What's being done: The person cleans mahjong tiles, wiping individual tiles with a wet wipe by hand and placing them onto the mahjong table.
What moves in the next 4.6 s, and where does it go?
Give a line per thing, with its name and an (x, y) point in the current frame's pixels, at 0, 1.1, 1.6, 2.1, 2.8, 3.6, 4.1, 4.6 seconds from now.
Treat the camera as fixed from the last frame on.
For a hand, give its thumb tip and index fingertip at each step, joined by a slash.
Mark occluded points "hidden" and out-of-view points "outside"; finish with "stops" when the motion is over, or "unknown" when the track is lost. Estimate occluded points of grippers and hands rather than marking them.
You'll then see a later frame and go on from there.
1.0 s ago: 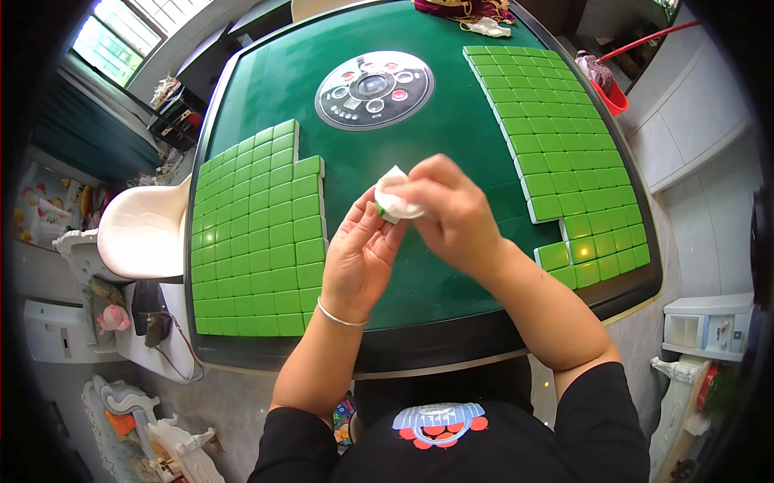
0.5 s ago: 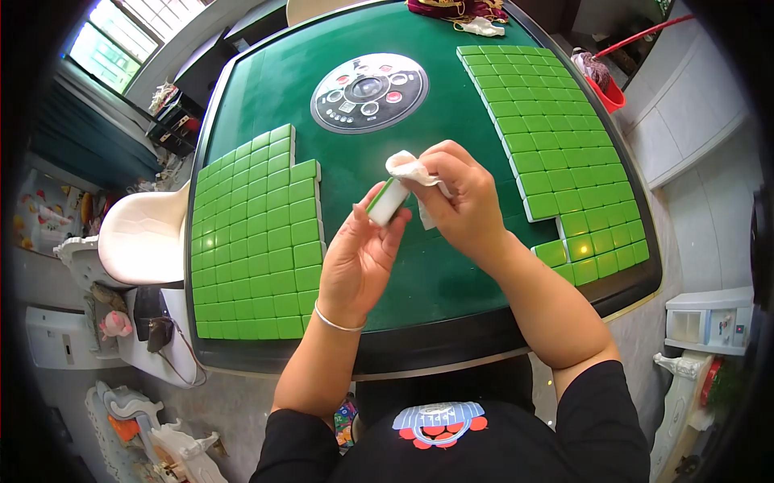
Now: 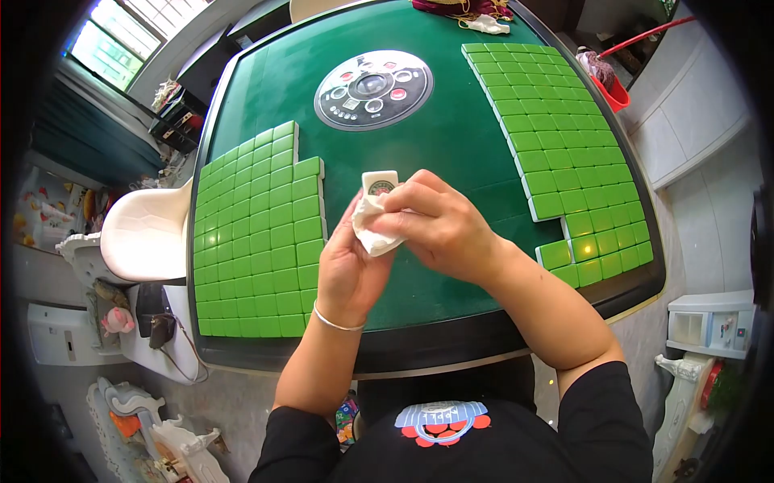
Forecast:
white wet wipe: (374, 227) (372, 245) (419, 179) (423, 183) (394, 266) (464, 163) stops
green and white mahjong tile: (380, 186) (367, 196) (418, 234) (355, 185) (305, 149) stops
green and white mahjong tile: (554, 255) (554, 255) (554, 255) (554, 255) (554, 255) (554, 255) (554, 255) (450, 274)
left hand: (353, 211)/(374, 183) (343, 205)/(378, 195) (408, 235)/(414, 210) (335, 137)/(331, 127) (538, 269)/(566, 242) outside unknown
right hand: (397, 226)/(384, 219) (393, 242)/(385, 241) (416, 189)/(417, 177) (414, 178)/(429, 174) (424, 280)/(401, 263) (467, 148)/(464, 137) (463, 148)/(458, 134) (463, 150)/(456, 132)

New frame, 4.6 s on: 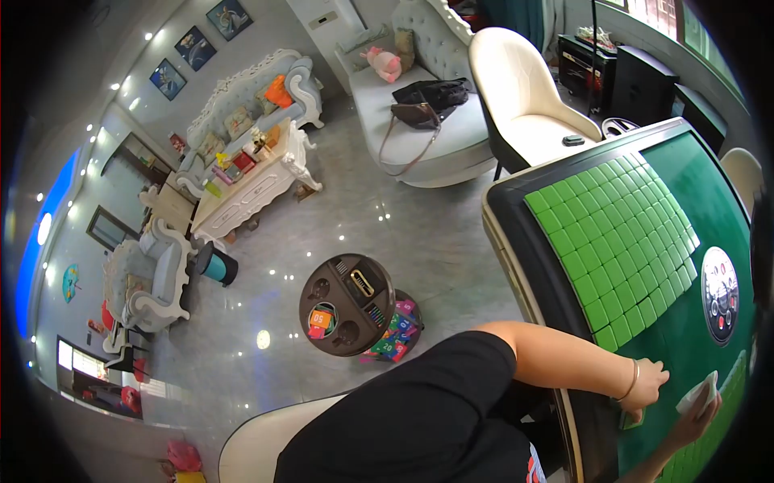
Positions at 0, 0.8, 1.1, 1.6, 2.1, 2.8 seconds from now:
white wet wipe: (698, 395) (703, 378) (695, 370) (702, 385) (692, 387) (703, 389)
green and white mahjong tile: (631, 419) hidden hidden (685, 387) (696, 371) (694, 377)
left hand: (631, 418)/(645, 397) (699, 349)/(697, 371) (694, 342)/(697, 363) (694, 354)/(697, 367) (701, 363)/(703, 366) (688, 384)/(705, 369)
right hand: (705, 395)/(713, 386) (694, 388)/(701, 373) (690, 379)/(695, 366) (702, 384)/(708, 376) (691, 381)/(695, 376) (701, 387)/(708, 386)

